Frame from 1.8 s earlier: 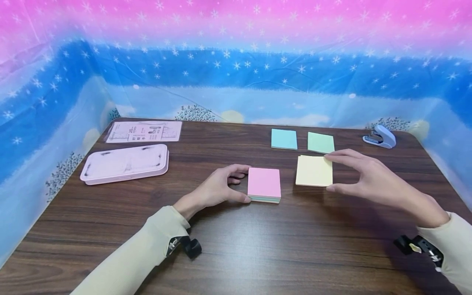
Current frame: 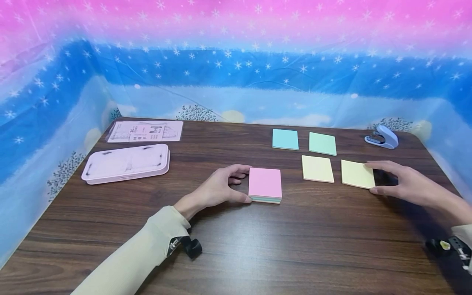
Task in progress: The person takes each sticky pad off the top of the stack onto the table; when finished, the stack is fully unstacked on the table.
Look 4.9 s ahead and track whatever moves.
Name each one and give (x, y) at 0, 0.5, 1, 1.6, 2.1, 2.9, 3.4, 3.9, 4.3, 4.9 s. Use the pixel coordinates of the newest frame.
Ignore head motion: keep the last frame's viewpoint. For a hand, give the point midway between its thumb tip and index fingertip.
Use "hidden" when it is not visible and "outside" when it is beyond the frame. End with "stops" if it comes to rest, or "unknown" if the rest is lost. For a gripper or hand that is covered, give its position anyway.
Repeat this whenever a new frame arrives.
right hand: (355, 175) (353, 172) (347, 165) (316, 164) (294, 171) (277, 183) (272, 184) stops

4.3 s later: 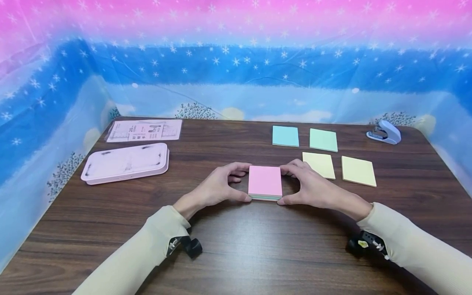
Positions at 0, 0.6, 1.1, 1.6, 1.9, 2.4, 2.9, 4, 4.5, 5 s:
pink sticky note pad: (265, 180) (265, 180) (264, 180) (263, 179) (262, 180) (261, 178) (260, 175) (250, 125) (246, 124) (245, 131)
left hand: (246, 180) (247, 178) (247, 178) (246, 177) (246, 177) (245, 175) (245, 172) (235, 126) (233, 125) (233, 129)

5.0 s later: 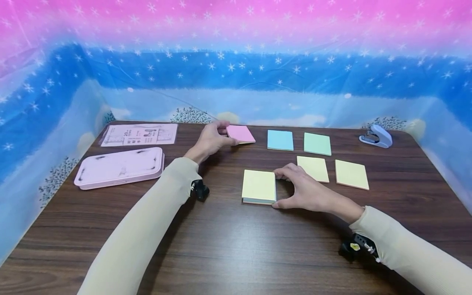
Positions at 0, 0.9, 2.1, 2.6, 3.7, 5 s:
left hand: (229, 133) (229, 138) (233, 138) (247, 157) (244, 180) (241, 181)

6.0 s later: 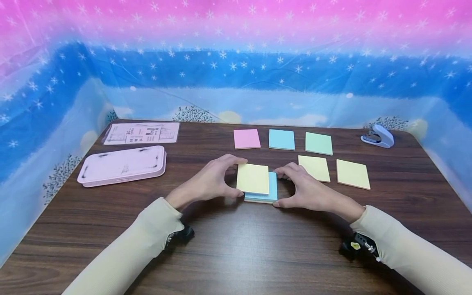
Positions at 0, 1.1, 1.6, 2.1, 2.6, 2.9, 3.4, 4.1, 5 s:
yellow sticky note pad: (253, 179) (233, 146) (222, 141) (218, 141) stops
left hand: (240, 176) (220, 147) (211, 142) (207, 142) (207, 142) (208, 143) (208, 142) (225, 149) (246, 178)

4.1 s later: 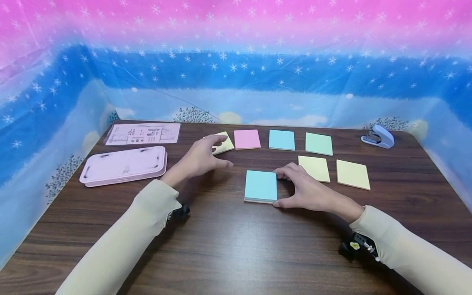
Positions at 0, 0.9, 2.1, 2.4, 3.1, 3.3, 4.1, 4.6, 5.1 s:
blue sticky note pad: (260, 185) (260, 185) (260, 185) (260, 185) (260, 185) (259, 184) (256, 184) (252, 181) (239, 177)
left hand: (225, 150) (246, 178) (246, 182) (247, 182) (245, 181) (244, 181) (240, 180) (237, 177) (225, 173)

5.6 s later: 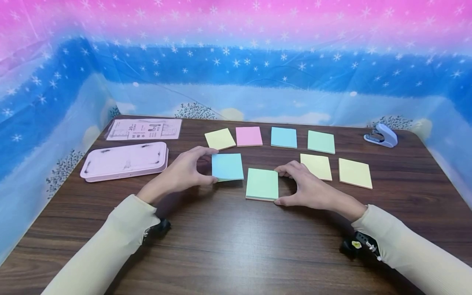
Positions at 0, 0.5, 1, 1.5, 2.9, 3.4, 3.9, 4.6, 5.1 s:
left hand: (214, 165) (212, 160) (214, 161) (214, 164) (241, 176) (247, 180) stops

